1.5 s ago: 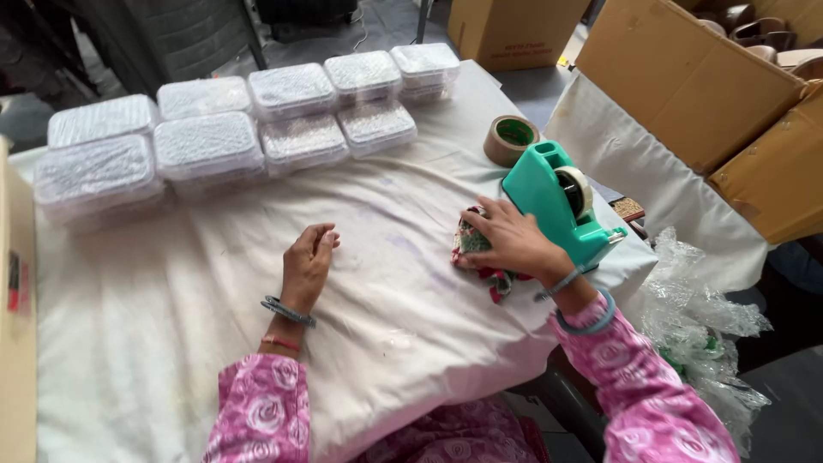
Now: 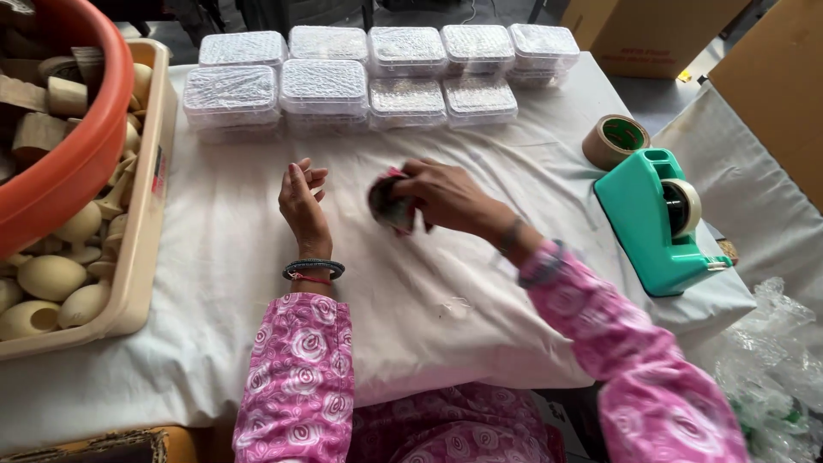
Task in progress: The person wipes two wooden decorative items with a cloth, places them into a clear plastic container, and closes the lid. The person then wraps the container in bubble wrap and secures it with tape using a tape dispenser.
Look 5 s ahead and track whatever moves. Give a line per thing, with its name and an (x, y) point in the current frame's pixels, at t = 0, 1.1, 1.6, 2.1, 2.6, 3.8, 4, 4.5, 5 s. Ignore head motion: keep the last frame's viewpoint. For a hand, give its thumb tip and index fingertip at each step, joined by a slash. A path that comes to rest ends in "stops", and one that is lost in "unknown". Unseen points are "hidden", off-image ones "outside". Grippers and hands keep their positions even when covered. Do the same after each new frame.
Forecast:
red and green patterned cloth: (391, 201) (560, 207) (580, 212) (580, 212) (580, 212) (580, 212) (580, 212) (560, 176) (473, 155)
round carved wooden printing block: hidden hidden hidden hidden hidden outside outside (415, 195) (412, 187)
left hand: (290, 167)/(310, 160) (383, 189)/(381, 193) (419, 238)/(411, 233) (172, 434)/(154, 414) outside outside outside (401, 167)/(420, 172) (388, 161)/(415, 162)
right hand: (409, 206)/(400, 198) (580, 225)/(572, 211) (496, 211)/(498, 180) (422, 207)/(420, 178) (402, 214)/(399, 190) (414, 211)/(402, 192) (422, 207)/(410, 189) (524, 205)/(521, 172) (482, 190)/(470, 164)

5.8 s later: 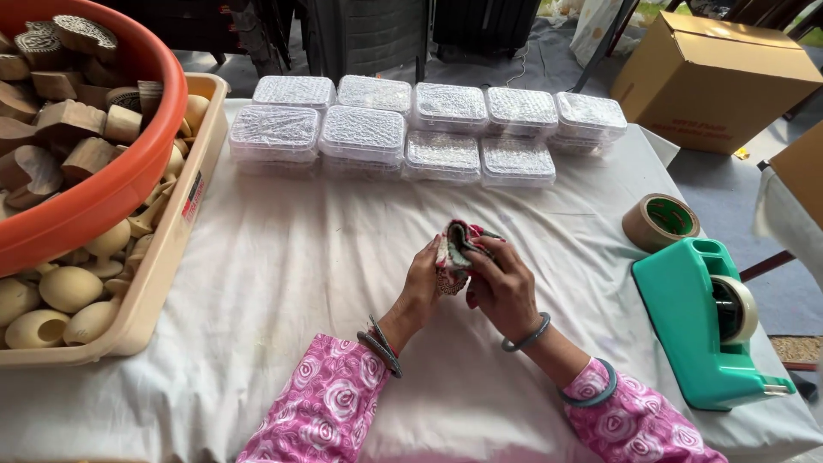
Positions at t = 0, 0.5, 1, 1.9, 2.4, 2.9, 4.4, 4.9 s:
red and green patterned cloth: (460, 255) (485, 261) (477, 271) (509, 250) (490, 278) (490, 269) (479, 257) (470, 260)
round carved wooden printing block: (446, 273) (450, 265) (458, 258) (481, 263) (467, 249) (462, 252) (458, 254) (455, 258)
left hand: (435, 235)/(459, 241) (451, 234)/(460, 241) (444, 238)/(463, 235) (472, 255)/(480, 242) (469, 251)/(454, 212) (475, 261)/(467, 237) (478, 278)/(462, 223) (480, 278)/(462, 233)
right hand: (474, 280)/(466, 249) (491, 260)/(486, 242) (462, 284)/(475, 241) (519, 247)/(509, 228) (501, 248)/(484, 243) (505, 259)/(494, 244) (483, 277)/(474, 245) (487, 274)/(475, 255)

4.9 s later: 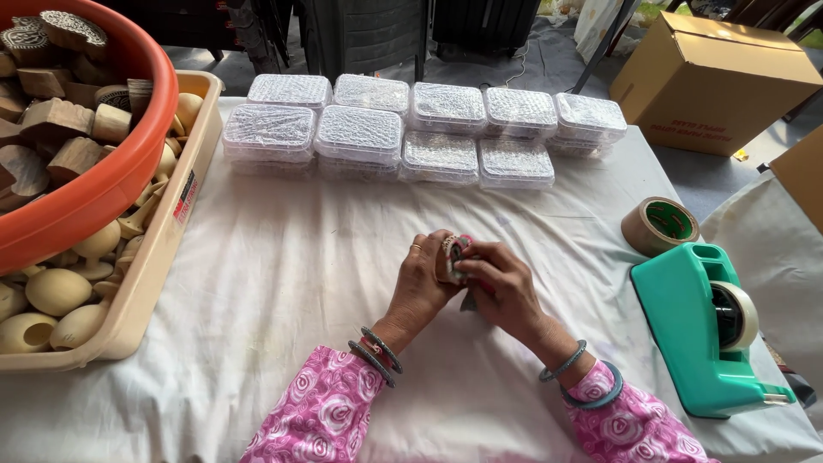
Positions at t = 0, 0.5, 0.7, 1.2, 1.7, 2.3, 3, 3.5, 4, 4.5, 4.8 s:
red and green patterned cloth: (460, 261) (458, 263) (466, 260) (471, 263) (469, 268) (482, 276) (456, 280) (471, 278) (471, 278) (442, 315) (466, 337)
round carved wooden printing block: (445, 258) (444, 260) (449, 269) (447, 247) (442, 244) (445, 251) (435, 255) (441, 253) (445, 250) (426, 247) (446, 256)
left hand: (470, 278)/(452, 233) (466, 279)/(448, 235) (482, 297)/(463, 243) (433, 238)/(443, 226) (444, 244)/(441, 238) (424, 243)/(442, 243) (417, 239)/(450, 254) (435, 247)/(437, 230) (427, 239)/(440, 231) (407, 233)/(416, 222) (411, 230)/(443, 227)
right hand: (477, 275)/(466, 256) (469, 290)/(453, 277) (480, 275)/(468, 257) (461, 276)/(469, 228) (475, 279)/(467, 250) (489, 266)/(480, 240) (463, 301)/(454, 265) (481, 283)/(467, 252) (465, 289)/(459, 250) (451, 354)/(428, 320) (460, 291)/(468, 243)

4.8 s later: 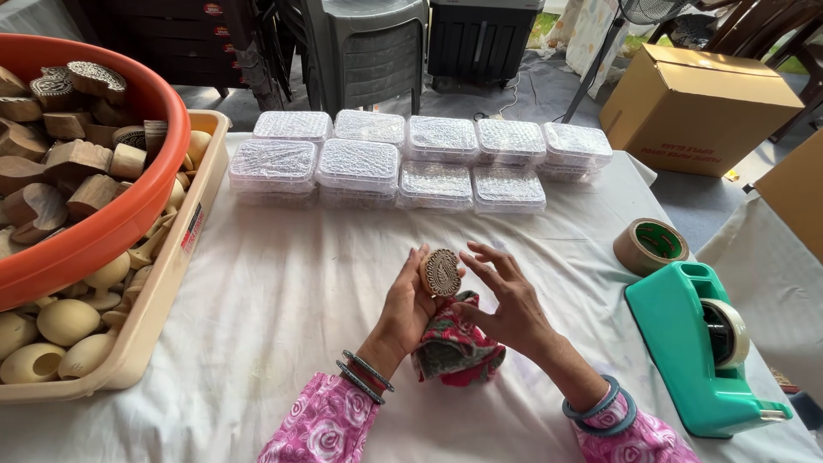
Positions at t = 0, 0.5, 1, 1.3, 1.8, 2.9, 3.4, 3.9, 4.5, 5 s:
red and green patterned cloth: (457, 345) (457, 345) (470, 362) (451, 352) (421, 343) (423, 340) stops
round carved wooden printing block: (441, 273) (524, 257) (552, 245) (521, 265) stops
paisley carved wooden printing block: (127, 161) (127, 161) (127, 161) (127, 161) (127, 161) (127, 161) (127, 161) (127, 161) (131, 149) (267, 173)
brown wooden block with ridged sides: hidden hidden (83, 155) (83, 155) (83, 155) (96, 153) (90, 95) outside hidden hidden
left hand: (407, 249)/(438, 245) (453, 270)/(447, 254) (475, 337)/(479, 282) (447, 298)/(453, 259) (338, 204)/(323, 181) (93, 167)/(93, 130) (35, 65)/(87, 75) outside (147, 162)/(133, 142) (258, 156)/(263, 140)
right hand: (456, 306)/(461, 259) (511, 282)/(529, 240) (542, 268)/(553, 234) (515, 290)/(526, 249) (450, 341)/(429, 318) (445, 342)/(431, 320) (446, 339)/(429, 318) (441, 335)/(428, 314) (441, 334)/(429, 314) (447, 346)/(413, 318)

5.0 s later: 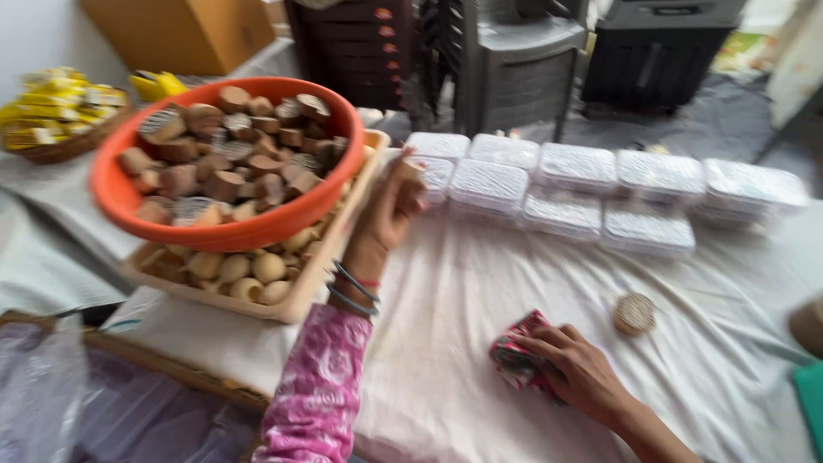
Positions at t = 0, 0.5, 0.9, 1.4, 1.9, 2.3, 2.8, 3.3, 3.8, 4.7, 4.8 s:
red and green patterned cloth: (522, 352) (556, 330) (600, 311) (553, 308) (579, 307) (569, 309) (571, 323) (559, 332) (583, 327) (574, 339) (575, 334)
paisley carved wooden printing block: (410, 180) (525, 292) (534, 289) (538, 299) (542, 308) (536, 302) (541, 299) (532, 277) (534, 279) (539, 285) (543, 289)
left hand: (406, 165)/(412, 153) (506, 245)/(533, 272) (518, 260)/(551, 273) (533, 280)/(565, 300) (534, 274)/(562, 294) (532, 270)/(547, 299) (533, 279)/(540, 294) (517, 261)/(524, 268) (555, 316)/(571, 258) (547, 285)/(537, 276) (547, 283)/(538, 281)
right hand: (540, 373)/(511, 336) (568, 345)/(551, 313) (617, 327)/(615, 294) (550, 342)/(552, 311) (577, 322)/(578, 297) (574, 325)/(570, 300) (565, 316)/(577, 294) (562, 339)/(551, 312) (586, 325)/(572, 293) (586, 332)/(574, 306) (589, 330)/(575, 301)

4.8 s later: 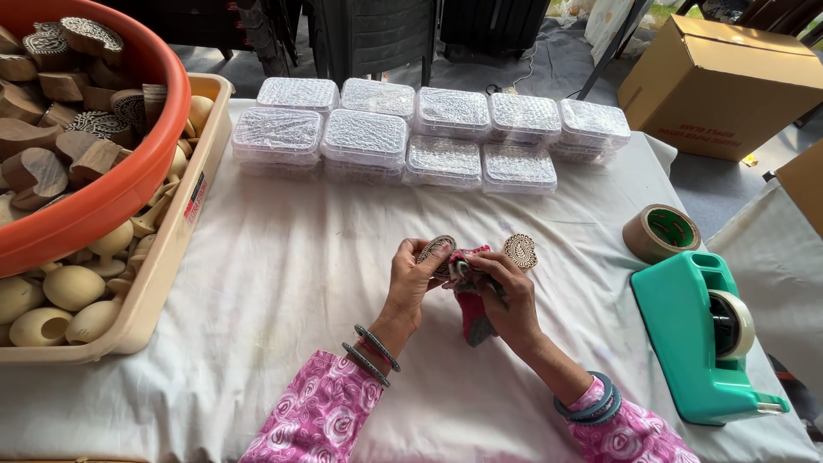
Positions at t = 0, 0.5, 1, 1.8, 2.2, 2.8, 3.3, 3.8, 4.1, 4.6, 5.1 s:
red and green patterned cloth: (471, 291) (483, 285) (459, 291) (467, 289) (469, 291) (466, 294) (479, 287) (489, 280) (488, 271) (506, 271) (498, 284)
paisley carved wooden printing block: (436, 251) (434, 252) (438, 251) (450, 246) (440, 238) (439, 237) (447, 249) (456, 260) (454, 258) (473, 271) (480, 277)
left hand: (439, 244)/(430, 243) (428, 239)/(426, 240) (422, 234)/(424, 239) (437, 241)/(436, 222) (442, 243)/(445, 237) (436, 238)/(446, 233) (458, 251)/(455, 241) (436, 236)/(468, 246) (480, 283)/(450, 220) (469, 287)/(482, 223) (477, 296)/(482, 230)
right hand: (483, 283)/(467, 259) (500, 275)/(485, 250) (462, 296)/(455, 278) (475, 279)/(474, 246) (479, 277)/(474, 255) (476, 290)/(461, 270) (483, 279)/(481, 253) (485, 275)/(487, 248) (491, 270)/(487, 248) (514, 257)/(507, 235) (506, 272)/(489, 245)

